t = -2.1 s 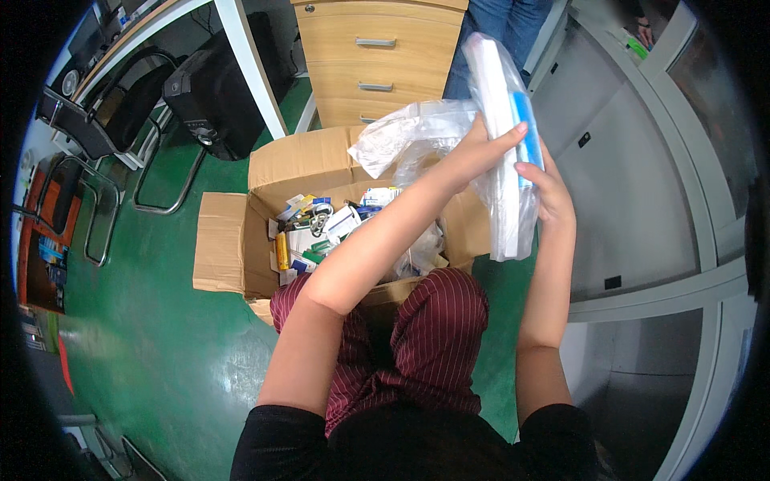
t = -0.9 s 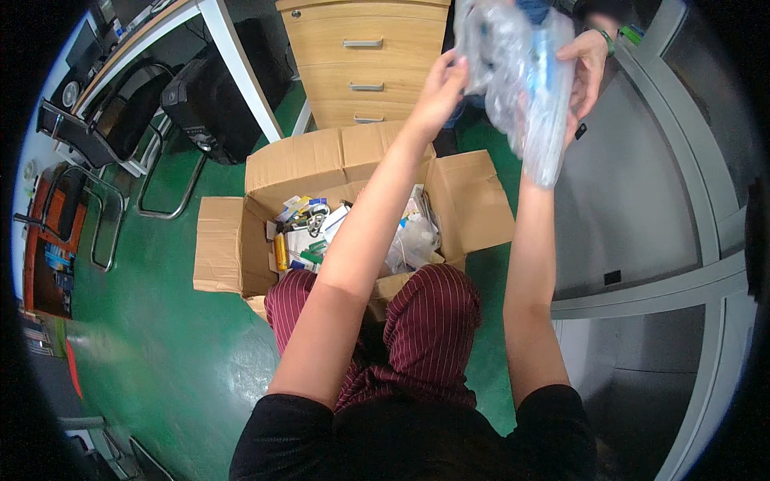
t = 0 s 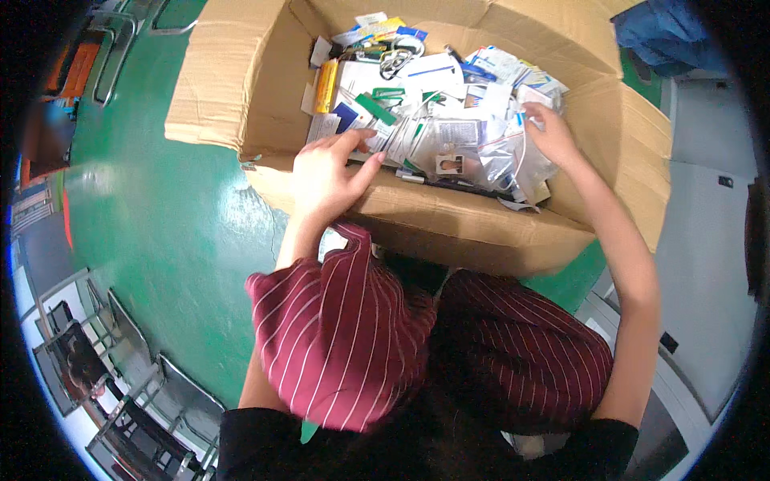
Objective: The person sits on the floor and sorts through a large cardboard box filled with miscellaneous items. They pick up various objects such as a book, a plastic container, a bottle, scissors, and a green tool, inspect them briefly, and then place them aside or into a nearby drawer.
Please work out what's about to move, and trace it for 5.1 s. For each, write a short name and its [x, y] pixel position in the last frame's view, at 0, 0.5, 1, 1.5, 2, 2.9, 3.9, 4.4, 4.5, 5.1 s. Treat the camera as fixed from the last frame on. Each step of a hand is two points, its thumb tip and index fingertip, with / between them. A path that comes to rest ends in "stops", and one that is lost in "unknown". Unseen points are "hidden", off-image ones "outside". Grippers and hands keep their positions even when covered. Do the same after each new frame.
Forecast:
clear plastic case with small electronics: [457, 132] [457, 132] [448, 136] [453, 98] [392, 68] [407, 108] [322, 126] [312, 124] stops
left hand: [378, 156]/[368, 136] [360, 157]/[358, 153] [357, 166]/[356, 164] [360, 159]/[361, 143] [358, 139]/[371, 84] [392, 94]/[403, 88] [271, 108]/[300, 91] [260, 107]/[293, 91] [259, 106]/[290, 91] unknown
right hand: [527, 120]/[526, 101] [467, 129]/[458, 115] [461, 146]/[462, 131] [444, 94]/[446, 91] [410, 43]/[379, 53] [413, 95]/[377, 133] [444, 173]/[440, 144] [459, 177]/[463, 164] [453, 172]/[456, 162] [449, 146]/[429, 133]

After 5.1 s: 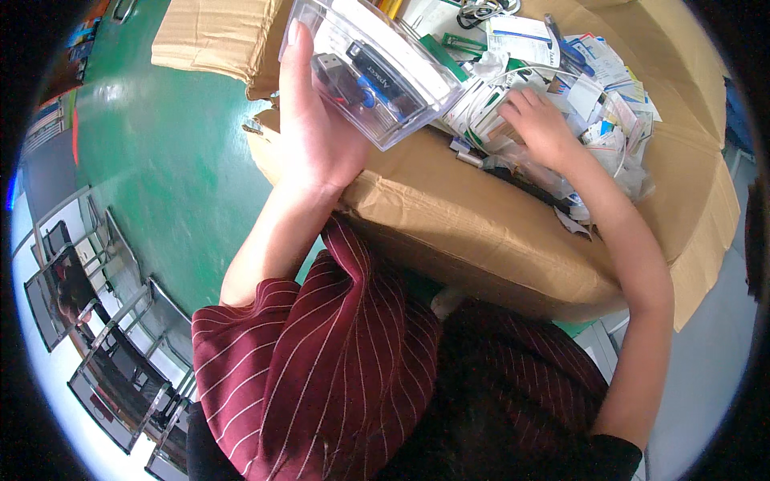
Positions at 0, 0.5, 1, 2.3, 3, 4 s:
clear plastic case with small electronics: [373, 65] [372, 67] [370, 69] [459, 66] [547, 55] [521, 26]
red and white box with round logo: hidden hidden hidden [637, 95] [596, 99] [566, 80]
right hand: [523, 133]/[504, 111] [517, 121]/[502, 104] [522, 78]/[510, 39] [641, 85]/[641, 88] [633, 96]/[619, 75] [583, 198]/[597, 180]

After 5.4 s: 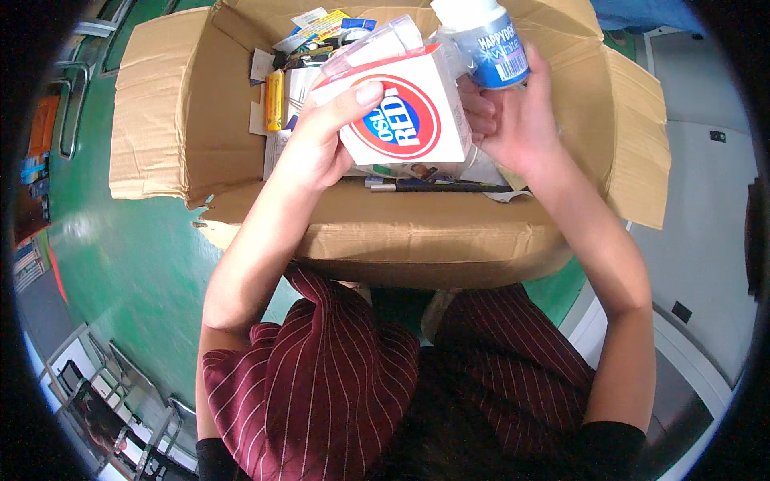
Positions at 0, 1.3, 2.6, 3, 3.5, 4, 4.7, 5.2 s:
clear plastic case with small electronics: [371, 48] [439, 49] [407, 118] [401, 111] [398, 107] [295, 151] [670, 121] hidden
red and white box with round logo: [399, 114] [446, 125] [349, 77] [336, 72] [332, 68] [206, 140] [603, 37] hidden
white gum bottle with blue label: [484, 40] hidden [405, 46] [401, 47] [398, 45] [265, 83] hidden hidden
small clear zip bag: [524, 110] [524, 110] [545, 183] [500, 175] [498, 161] [527, 183] stops
left hand: [367, 89]/[400, 65] [404, 101]/[442, 68] [271, 65]/[336, 36] [269, 58]/[315, 34] [264, 55]/[311, 30] [161, 159]/[205, 93] unknown
right hand: [529, 43]/[474, 85] [480, 85]/[447, 91] [574, 195]/[571, 186] [528, 191]/[512, 174] [500, 132]/[492, 112] [509, 127]/[499, 114] [732, 213]/[644, 15] unknown

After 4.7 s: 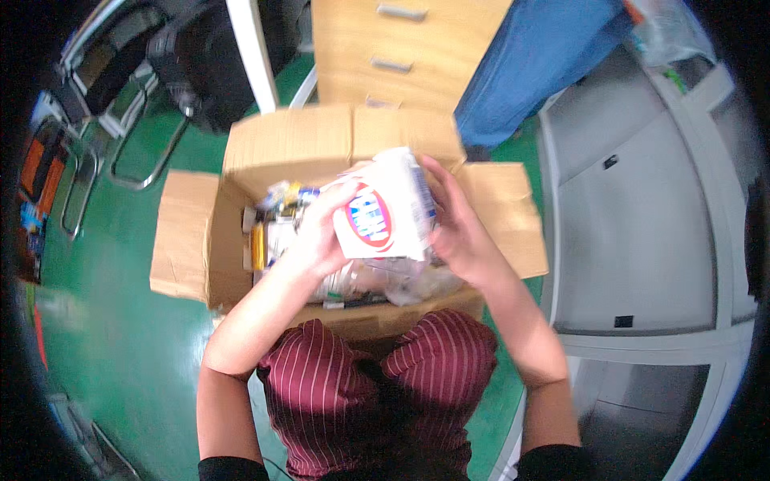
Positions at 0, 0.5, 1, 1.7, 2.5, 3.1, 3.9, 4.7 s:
clear plastic case with small electronics: [421, 222] [540, 226] [486, 230] [498, 220] [548, 231] [634, 300] [665, 317] [666, 337]
red and white box with round logo: [375, 210] [563, 165] [522, 205] [539, 225] [576, 245] [652, 313] [676, 331] [677, 352]
white gum bottle with blue label: [415, 183] [529, 116] [472, 163] [483, 178] [506, 183] [607, 241] [639, 260] [646, 282]
left hand: [342, 177]/[382, 165] [577, 129]/[516, 97] [521, 170]/[455, 126] [468, 197]/[457, 148] [248, 235]/[244, 231] [305, 239]/[298, 222] [287, 234]/[289, 225] [281, 225]/[280, 217]
right hand: [427, 243]/[429, 163] [604, 214]/[551, 155] [515, 228]/[503, 189] [565, 242]/[532, 188] [583, 262]/[545, 184] [634, 298]/[599, 229] [654, 322]/[618, 250] [653, 345]/[632, 273]

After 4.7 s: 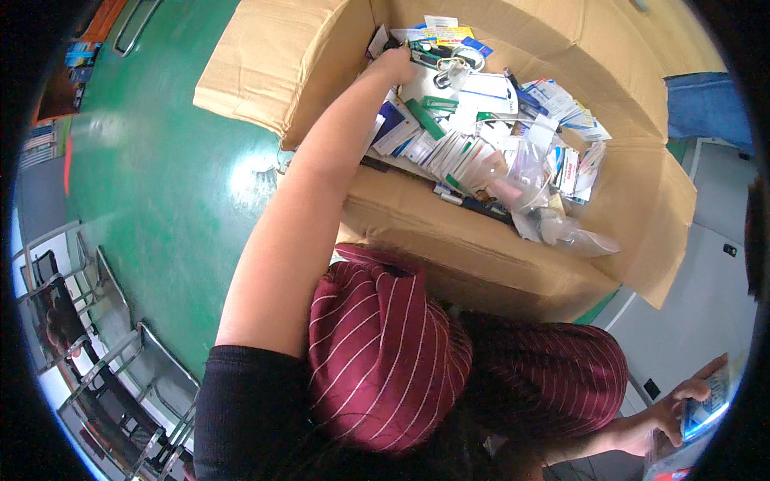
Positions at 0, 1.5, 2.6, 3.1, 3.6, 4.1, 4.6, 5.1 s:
clear plastic case with small electronics: hidden [667, 469] outside hidden hidden hidden [739, 319] [729, 319]
white gum bottle with blue label: [706, 403] [702, 416] [691, 432] hidden hidden hidden hidden [739, 269]
green utility knives bunch: [425, 119] [425, 119] [419, 122] [421, 125] [431, 80] [533, 83] [529, 80] [543, 120]
left hand: [404, 68]/[405, 60] [423, 66]/[427, 53] [418, 108]/[429, 93] [430, 117]/[430, 101] [397, 95]/[403, 77] [522, 105]/[519, 98] [526, 106]/[529, 97] [518, 118]/[531, 105]
right hand: [672, 454]/[706, 384] [655, 478]/[697, 404] unknown

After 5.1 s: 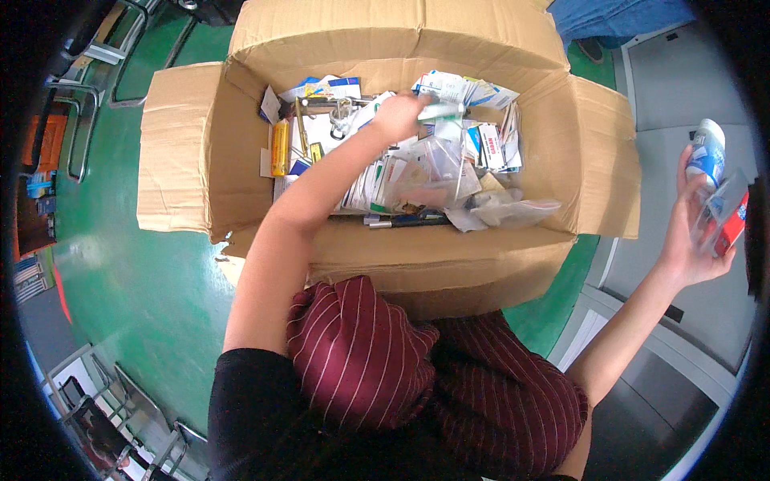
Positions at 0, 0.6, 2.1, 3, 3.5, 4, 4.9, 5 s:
clear plastic case with small electronics: [718, 210] [708, 218] [713, 201] [707, 180] [700, 185] [695, 170] [683, 175] [683, 175]
red and white box with round logo: [733, 225] [722, 240] [730, 221] [728, 203] [719, 203] [720, 187] [707, 183] [703, 186]
white gum bottle with blue label: [706, 153] [706, 156] [708, 152] [691, 116] [690, 129] [678, 109] [657, 117] [658, 118]
green utility knives bunch: [440, 112] [331, 78] [298, 103] [310, 131] [293, 113] [247, 133] [343, 106] [377, 132]
blue-handled scissors: hidden [390, 76] [345, 93] [341, 147] [347, 134] [315, 133] [365, 138] hidden
left hand: [418, 121]/[426, 103] [349, 79]/[348, 62] [311, 113]/[315, 91] [327, 139]/[332, 132] [317, 126]/[315, 114] [267, 129]/[258, 106] [350, 138]/[333, 128] [372, 162]/[356, 148]
right hand: [727, 251]/[722, 179] [723, 258]/[720, 179] [729, 254]/[725, 179] [728, 246]/[711, 150] [722, 248]/[701, 152] [721, 230]/[698, 140] [700, 214]/[681, 133] [697, 214]/[680, 135]

